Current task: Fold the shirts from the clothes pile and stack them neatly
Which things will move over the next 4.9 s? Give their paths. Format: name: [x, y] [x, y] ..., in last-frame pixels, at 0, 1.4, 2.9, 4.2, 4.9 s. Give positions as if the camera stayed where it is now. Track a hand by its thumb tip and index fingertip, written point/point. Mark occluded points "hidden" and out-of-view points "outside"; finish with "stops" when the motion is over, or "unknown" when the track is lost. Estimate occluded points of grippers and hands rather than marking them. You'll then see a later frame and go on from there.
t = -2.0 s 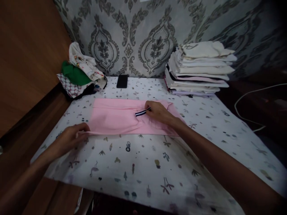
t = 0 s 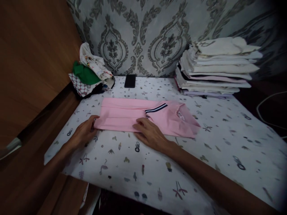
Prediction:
left hand: [95, 129]/[99, 119] [106, 120]/[106, 118] [109, 129]/[111, 115] [122, 99]/[122, 95] [105, 96]/[105, 96]
right hand: [136, 132]/[134, 129] [161, 109]/[157, 107] [152, 117]/[152, 109] [152, 116]/[147, 110] [111, 126]/[113, 121]

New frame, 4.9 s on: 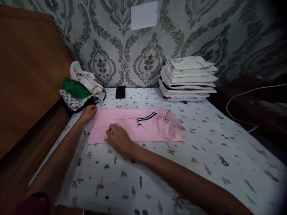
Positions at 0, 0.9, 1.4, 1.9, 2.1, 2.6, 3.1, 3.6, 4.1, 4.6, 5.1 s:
pink polo shirt: [135, 125] [135, 126] [147, 127] [151, 127] [152, 127] [150, 124] [148, 125] [147, 125] [148, 125] [147, 125] [146, 127]
left hand: [97, 109]/[97, 108] [99, 113]/[95, 113] [122, 107]/[121, 104] [136, 111]/[135, 110] [137, 108]/[135, 110] [135, 137]/[136, 127] [134, 136]/[136, 136] [138, 139]/[140, 141] [136, 137]/[139, 138] [127, 139]/[126, 141] [134, 119]/[135, 122]
right hand: [105, 139]/[107, 133] [97, 138]/[93, 135] [121, 137]/[125, 135] [137, 139]/[133, 129] [139, 139]/[135, 129] [142, 136]/[140, 128] [146, 129]/[144, 132] [142, 130]/[139, 132] [142, 126]/[139, 124] [142, 133]/[142, 136] [140, 116]/[141, 119]

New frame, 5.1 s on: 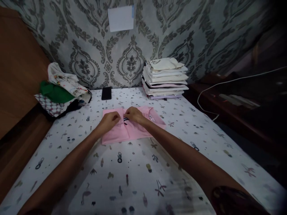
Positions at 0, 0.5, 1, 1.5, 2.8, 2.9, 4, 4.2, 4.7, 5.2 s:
left hand: [119, 119]/[120, 122] [120, 117]/[120, 117] [120, 114]/[120, 115] [112, 111]/[114, 110] [115, 114]/[117, 113] [116, 116]/[118, 113] [103, 109]/[105, 110] [113, 116]/[114, 115] [122, 127]/[121, 117] [103, 122]/[101, 117]
right hand: [125, 115]/[126, 118] [125, 115]/[126, 118] [126, 115]/[125, 118] [125, 107]/[126, 112] [125, 116]/[125, 119] [126, 116]/[125, 117] [120, 118]/[121, 117] [123, 110]/[123, 109] [120, 109]/[118, 107] [119, 111]/[116, 110]

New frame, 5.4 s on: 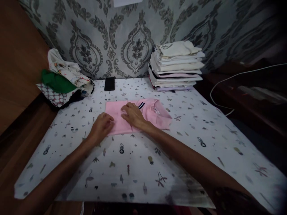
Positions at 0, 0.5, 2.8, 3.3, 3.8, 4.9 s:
pink polo shirt: [136, 116] [136, 116] [159, 114] [151, 115] stops
left hand: [113, 122]/[114, 121] [118, 133]/[128, 128] unknown
right hand: [123, 114]/[121, 110] [126, 109]/[126, 107] [155, 105]/[148, 95] [146, 106]/[142, 100] [138, 106]/[141, 99] [135, 108]/[137, 101]

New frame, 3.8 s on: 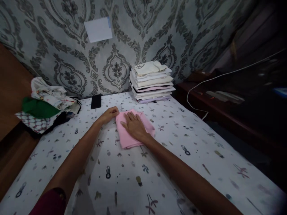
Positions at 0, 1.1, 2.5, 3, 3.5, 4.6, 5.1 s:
pink polo shirt: [134, 128] [133, 129] [133, 129] [134, 132] [130, 133] [151, 66] [154, 64]
left hand: [119, 113]/[117, 114] [124, 146]/[120, 150] [129, 131]/[127, 122] [121, 131]/[120, 128] [120, 137]/[120, 134] [143, 59]/[140, 57] [136, 75]/[132, 70]
right hand: [122, 122]/[125, 114] [119, 124]/[121, 117] [130, 131]/[128, 121] [131, 119]/[130, 118] [131, 121]/[132, 117] [160, 60]/[160, 61] [148, 58]/[147, 56]

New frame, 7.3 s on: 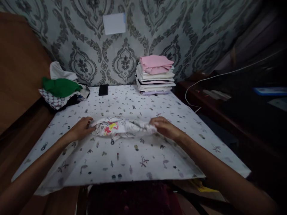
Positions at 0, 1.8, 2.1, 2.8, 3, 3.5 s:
white shirt with colorful print: [122, 127] [110, 147] [115, 128] [116, 114] stops
left hand: [96, 127]/[94, 123] [63, 147]/[59, 140] unknown
right hand: [151, 125]/[151, 129] [149, 150]/[157, 152] [146, 104]/[151, 108] [145, 103]/[146, 103] [139, 114]/[139, 110] [126, 122]/[122, 123]

